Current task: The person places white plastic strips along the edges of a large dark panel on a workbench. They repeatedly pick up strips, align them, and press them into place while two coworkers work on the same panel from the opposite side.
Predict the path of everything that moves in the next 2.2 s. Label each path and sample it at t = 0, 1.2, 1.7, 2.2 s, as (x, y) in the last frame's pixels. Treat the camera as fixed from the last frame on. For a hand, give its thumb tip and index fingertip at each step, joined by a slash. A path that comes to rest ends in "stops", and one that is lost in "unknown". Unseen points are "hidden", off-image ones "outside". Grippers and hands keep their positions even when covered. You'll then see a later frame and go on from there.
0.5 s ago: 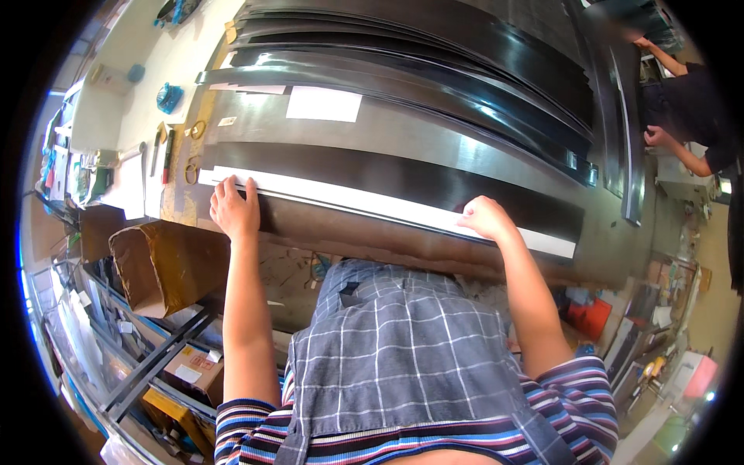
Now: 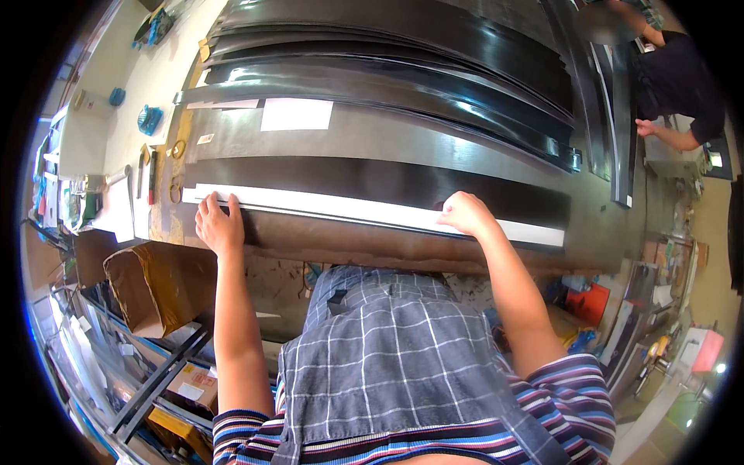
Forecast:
long white plastic strip: (352, 209) (345, 222) (352, 225) (362, 225)
left hand: (231, 197)/(214, 193) (331, 223)/(311, 223) (352, 231)/(344, 229) (378, 236)/(355, 233)
right hand: (438, 222)/(450, 221) (494, 246)/(506, 246) (485, 247)/(496, 246) (478, 246)/(486, 247)

